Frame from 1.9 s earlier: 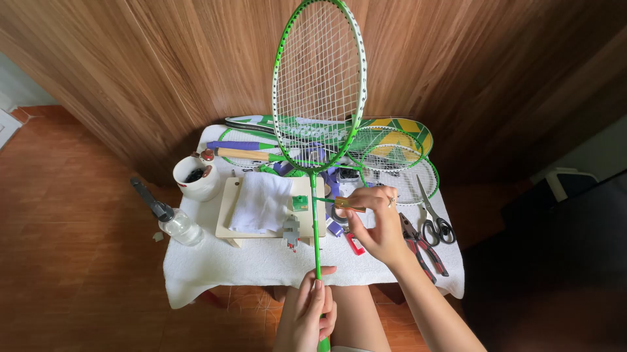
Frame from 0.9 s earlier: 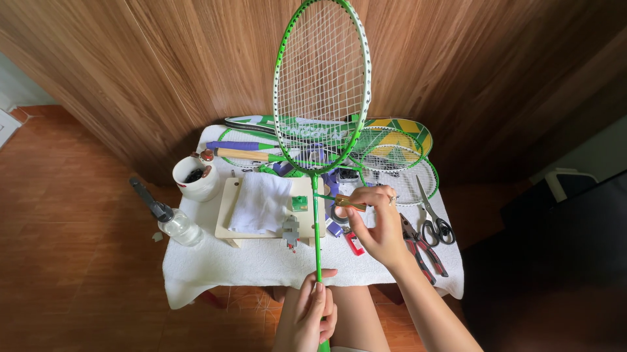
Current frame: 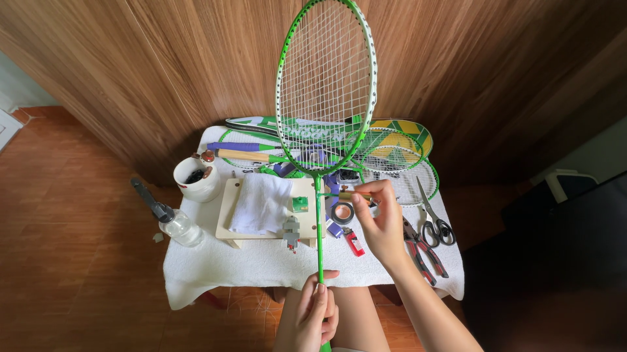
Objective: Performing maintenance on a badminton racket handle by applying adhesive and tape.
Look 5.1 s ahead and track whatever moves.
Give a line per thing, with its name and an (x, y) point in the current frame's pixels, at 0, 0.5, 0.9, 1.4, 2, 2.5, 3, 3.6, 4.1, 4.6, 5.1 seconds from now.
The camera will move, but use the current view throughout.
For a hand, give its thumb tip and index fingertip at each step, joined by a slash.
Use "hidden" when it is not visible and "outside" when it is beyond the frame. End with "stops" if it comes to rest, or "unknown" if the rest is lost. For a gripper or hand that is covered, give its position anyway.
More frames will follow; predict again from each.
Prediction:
gold cap with green applicator brush: (347, 196) (343, 202) (344, 201) (345, 210) (342, 203) (342, 213) (347, 226) (347, 214) (349, 215) (346, 217) (342, 206)
right hand: (354, 198)/(360, 193) (348, 212)/(356, 205) (349, 209)/(358, 201) (351, 215)/(358, 206) (348, 209)/(355, 200) (347, 220)/(354, 211) (352, 229)/(358, 223) (354, 209)/(357, 209) (357, 210)/(361, 210) (353, 212)/(357, 211) (349, 203)/(355, 202)

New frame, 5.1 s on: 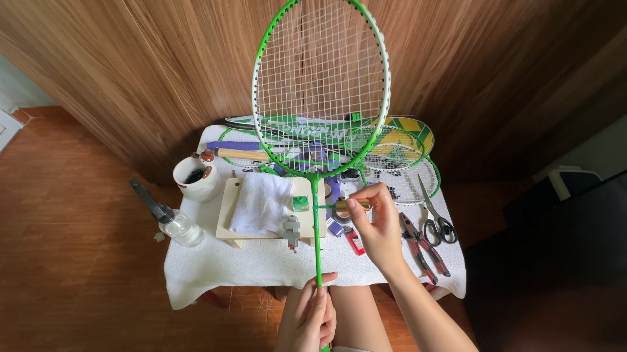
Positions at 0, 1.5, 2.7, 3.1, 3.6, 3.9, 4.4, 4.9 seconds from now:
green and white badminton racket: (315, 178) (305, 177) (277, 179) (279, 179) (295, 179) (305, 179) stops
gold cap with green applicator brush: (343, 205) (339, 184) (307, 188) (317, 183) (340, 193) (338, 196) (339, 201) (340, 209)
left hand: (324, 293)/(338, 280) (315, 289)/(329, 275) (299, 286)/(314, 273) (299, 286)/(314, 273) (307, 280)/(320, 267) (313, 287)/(330, 276) (311, 288)/(332, 278) (311, 288)/(334, 283)
right hand: (350, 202)/(356, 201) (341, 184)/(345, 179) (311, 196)/(295, 188) (321, 176)/(318, 171) (351, 192)/(349, 185) (344, 204)/(349, 198) (344, 207)/(350, 201) (347, 212)/(351, 208)

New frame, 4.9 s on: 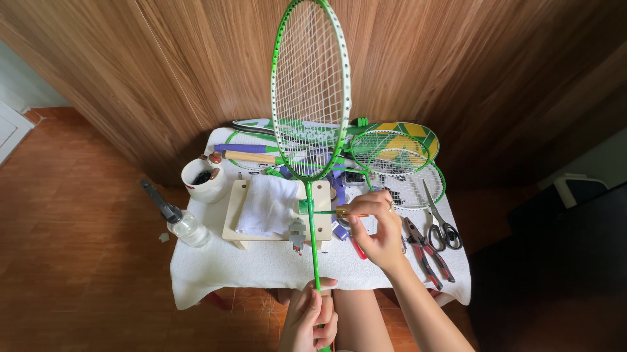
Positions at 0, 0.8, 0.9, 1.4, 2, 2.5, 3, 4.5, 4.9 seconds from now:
gold cap with green applicator brush: (343, 211) (342, 216) (342, 210) (340, 202) (338, 203) (337, 207) (342, 215) (338, 224) (338, 227)

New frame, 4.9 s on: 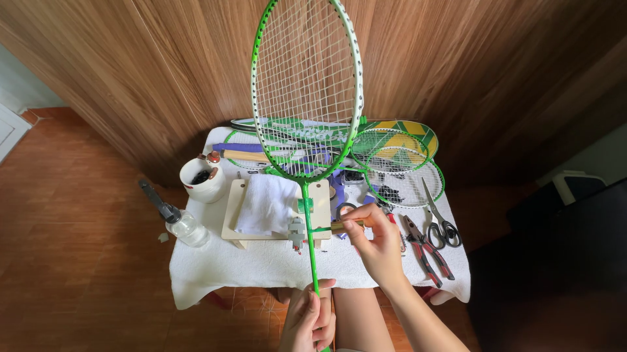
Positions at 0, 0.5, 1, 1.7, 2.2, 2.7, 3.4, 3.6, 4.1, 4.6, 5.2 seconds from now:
green and white badminton racket: (304, 183) (306, 184) (308, 186) (310, 186) (308, 186) (311, 187) (318, 184) stops
gold cap with green applicator brush: (339, 227) (343, 222) (345, 217) (343, 217) (342, 223) (343, 222) (360, 220) (359, 215) stops
right hand: (345, 222)/(348, 220) (350, 219)/(353, 217) (355, 212)/(357, 212) (350, 214)/(353, 212) (345, 230)/(351, 226) (348, 231)/(351, 226) (367, 226)/(373, 221) (369, 210)/(368, 206) (355, 212)/(357, 210) (357, 212)/(360, 211) (361, 213)/(364, 211)

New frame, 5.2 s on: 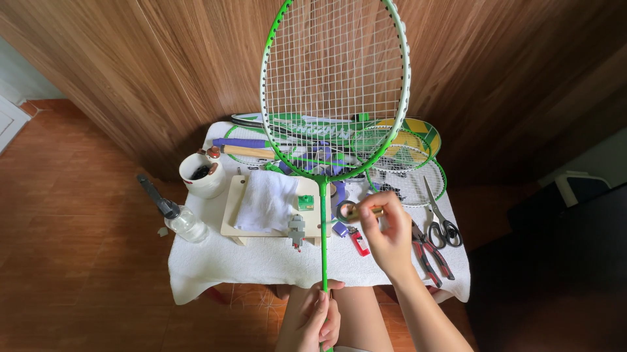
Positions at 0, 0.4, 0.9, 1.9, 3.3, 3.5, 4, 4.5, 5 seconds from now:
gold cap with green applicator brush: (357, 214) (360, 212) (347, 216) (356, 208) (348, 206) (356, 210) (356, 207) (374, 215) (372, 211)
right hand: (362, 210)/(365, 209) (369, 206)/(370, 204) (352, 211)/(355, 210) (364, 203)/(365, 201) (354, 210)/(359, 207) (362, 211)/(367, 208) (364, 211)/(368, 205) (383, 214)/(386, 211) (383, 207)/(386, 204)

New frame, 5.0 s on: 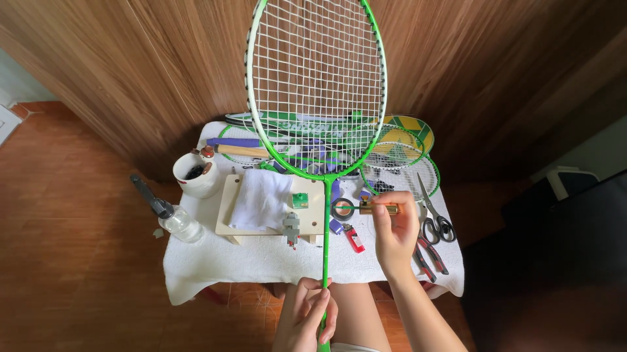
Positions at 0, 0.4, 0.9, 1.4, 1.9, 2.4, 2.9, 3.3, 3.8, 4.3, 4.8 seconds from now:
green and white badminton racket: (328, 180) (328, 183) (328, 187) (326, 186) (328, 187) (327, 186) (288, 178) (285, 188) (277, 194) (281, 194) (285, 193)
gold cap with green applicator brush: (366, 208) (365, 226) (351, 226) (350, 225) (349, 227) (351, 226) (355, 186) (323, 179) (308, 185) (306, 191) (305, 193)
left hand: (325, 291)/(331, 286) (324, 298)/(331, 293) (322, 302)/(331, 296) (322, 301)/(330, 294) (322, 303)/(331, 294) (322, 300)/(331, 294) (292, 259)/(310, 259) (295, 266)/(312, 266) (289, 271)/(306, 269) stops
right hand: (377, 204)/(380, 201) (362, 233)/(382, 235) (346, 235)/(358, 238) (346, 234)/(356, 237) (348, 232)/(354, 234) (349, 232)/(361, 235) (357, 194)/(359, 183) (319, 183)/(324, 178) (303, 187)/(311, 180) (300, 196)/(312, 190) (301, 201)/(312, 194)

